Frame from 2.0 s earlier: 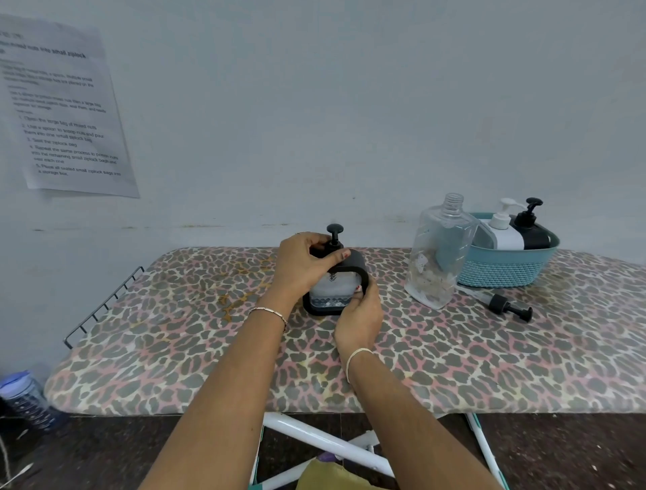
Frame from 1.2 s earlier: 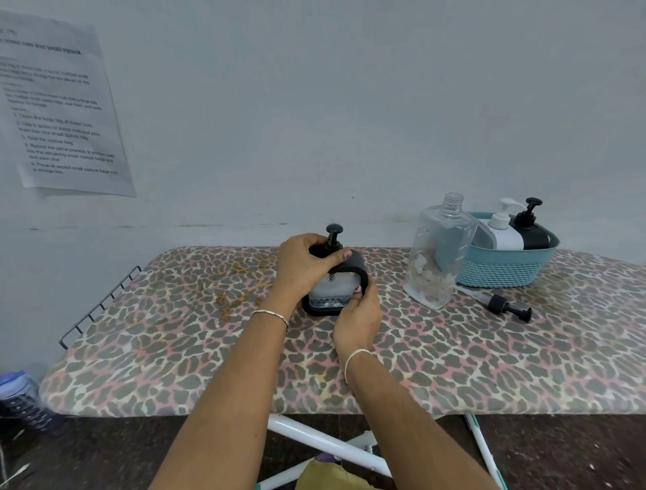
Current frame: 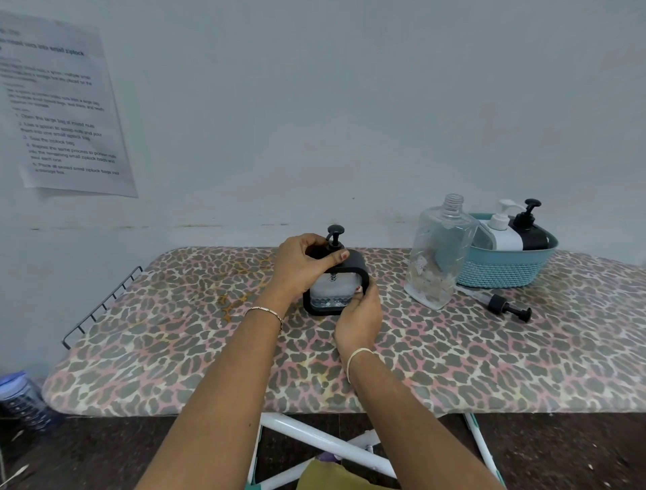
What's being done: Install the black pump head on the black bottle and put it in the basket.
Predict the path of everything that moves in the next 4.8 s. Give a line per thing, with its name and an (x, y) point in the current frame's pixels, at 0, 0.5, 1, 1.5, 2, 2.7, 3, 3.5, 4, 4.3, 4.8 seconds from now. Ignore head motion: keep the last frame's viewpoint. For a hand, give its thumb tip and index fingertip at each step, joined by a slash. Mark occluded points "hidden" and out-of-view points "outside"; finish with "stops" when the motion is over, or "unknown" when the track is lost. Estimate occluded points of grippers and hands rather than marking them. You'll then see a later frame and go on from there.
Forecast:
black square bottle with clear sides: (336, 284) (337, 287) (430, 298) (551, 272) (534, 214) (495, 233) (491, 240) (480, 243) (477, 235) (486, 241) (486, 241)
small black pump head: (335, 237) (334, 237) (428, 225) (547, 199) (532, 150) (488, 182) (483, 196) (481, 206) (477, 209) stops
left hand: (347, 252)/(335, 246) (347, 250)/(335, 244) (448, 246)/(425, 236) (583, 223)/(542, 220) (543, 169)/(534, 162) (482, 197)/(491, 186) (478, 209)/(484, 202) (480, 220)/(474, 214) (505, 227)/(474, 218) (521, 244)/(512, 228) (430, 291)/(418, 280)
right hand: (364, 291)/(364, 277) (351, 277)/(372, 269) (457, 287)/(464, 282) (571, 267)/(582, 271) (522, 218)/(549, 211) (484, 240)/(508, 217) (497, 246)/(497, 232) (484, 250)/(491, 241) (485, 253)/(495, 235) (509, 278)/(527, 262) (502, 310)/(529, 301)

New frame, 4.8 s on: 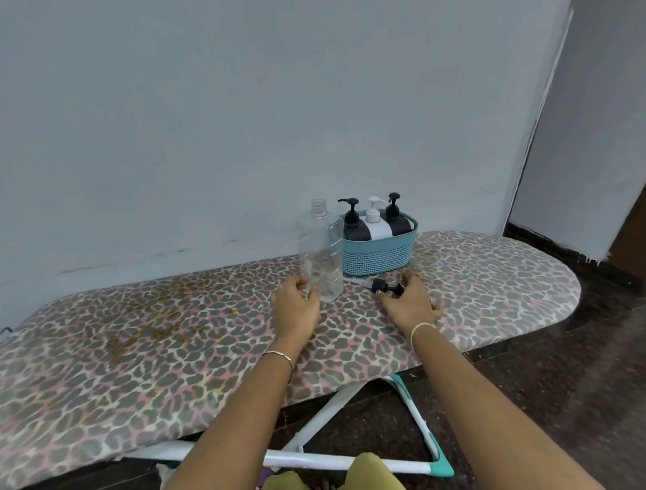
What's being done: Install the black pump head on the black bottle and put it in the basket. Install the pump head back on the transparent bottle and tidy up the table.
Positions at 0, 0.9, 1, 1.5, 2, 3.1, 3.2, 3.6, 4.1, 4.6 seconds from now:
black pump head with long tube: (385, 287) (383, 280) (392, 271) (445, 175) (402, 101) (402, 73) (394, 75) (352, 103) (325, 170) (319, 176)
left hand: (316, 286)/(306, 279) (318, 307)/(295, 294) (317, 307)/(295, 296) (337, 260)/(291, 224) (345, 229)/(303, 208) (342, 233)/(304, 210) stops
right hand: (379, 290)/(401, 278) (369, 279)/(382, 277) (380, 269)/(395, 266) (442, 168)/(445, 174) (399, 98)/(400, 102) (406, 77)/(402, 78) (399, 78)/(394, 79) (352, 104)/(351, 106) (322, 173)/(326, 170) (319, 177)/(320, 177)

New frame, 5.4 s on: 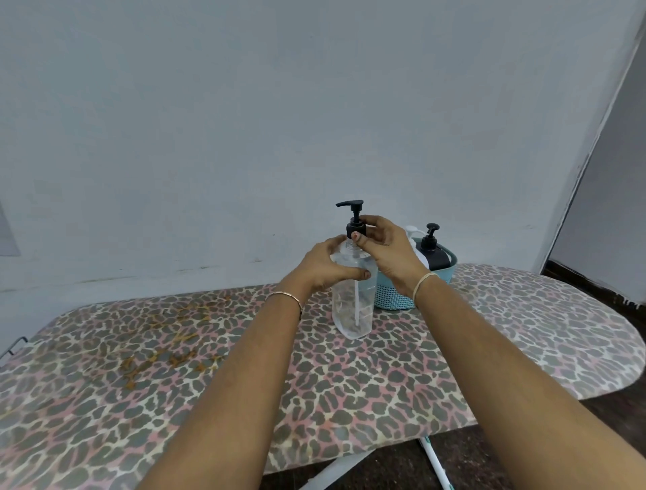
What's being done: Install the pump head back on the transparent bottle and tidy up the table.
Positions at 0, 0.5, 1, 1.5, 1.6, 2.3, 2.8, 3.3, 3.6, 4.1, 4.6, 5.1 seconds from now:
tall transparent bottle: (354, 289) (355, 289) (354, 289) (354, 286) (354, 284) (351, 272) (354, 268) (356, 269) (356, 270) (357, 270) (357, 267) (361, 264)
left hand: (366, 275)/(351, 242) (367, 272)/(351, 239) (377, 271)/(352, 240) (378, 269)/(354, 238) (378, 268)/(352, 238) (372, 256)/(344, 233) (376, 258)/(346, 236) (376, 258)/(347, 235) (374, 259)/(346, 235) (374, 260)/(348, 236) (378, 256)/(350, 235) (372, 247)/(355, 229)
right hand: (354, 235)/(356, 222) (349, 229)/(361, 221) (361, 228)/(361, 216) (367, 222)/(358, 226) (378, 220)/(370, 225) (355, 239)/(358, 225) (358, 234)/(357, 227) (362, 235)/(361, 224) (354, 234)/(360, 218) (351, 234)/(361, 227) (358, 234)/(359, 232) (363, 234)/(366, 233)

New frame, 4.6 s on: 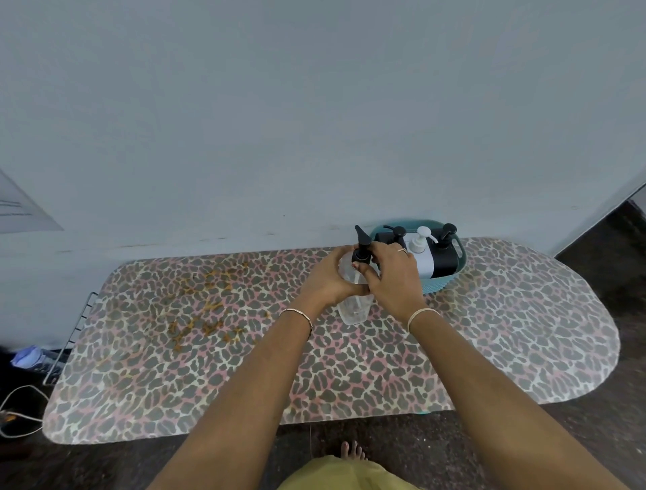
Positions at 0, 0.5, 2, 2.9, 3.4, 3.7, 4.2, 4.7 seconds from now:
tall transparent bottle: (354, 291) (358, 291) (358, 285) (500, 280) (503, 245) (496, 243) stops
black pump head with long tube: (362, 249) (366, 251) (362, 251) (515, 247) (527, 213) (518, 209) (510, 204) (512, 205)
left hand: (374, 289)/(355, 247) (370, 278)/(360, 247) (374, 297)/(357, 247) (405, 257)/(393, 238) (389, 258)/(372, 245) (387, 261)/(372, 248) stops
right hand: (360, 260)/(362, 254) (365, 262)/(368, 259) (374, 279)/(378, 251) (481, 289)/(516, 275) (488, 251)/(512, 246) (483, 246)/(505, 243) (477, 243)/(505, 239) (474, 247)/(510, 241)

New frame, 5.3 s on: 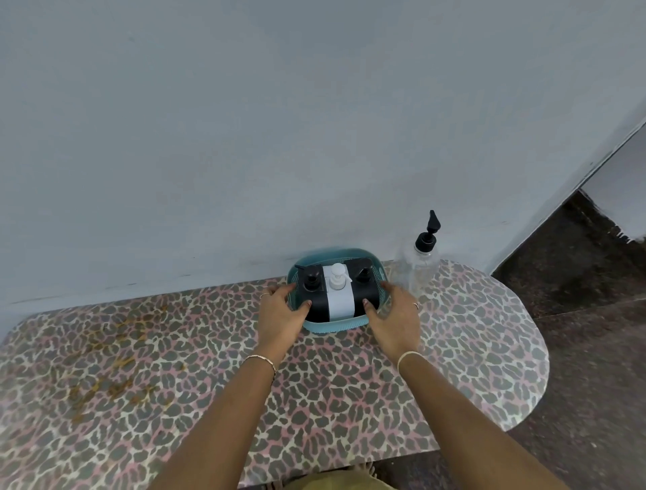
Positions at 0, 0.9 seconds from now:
left hand: (309, 301)/(295, 283) (307, 317)/(295, 292)

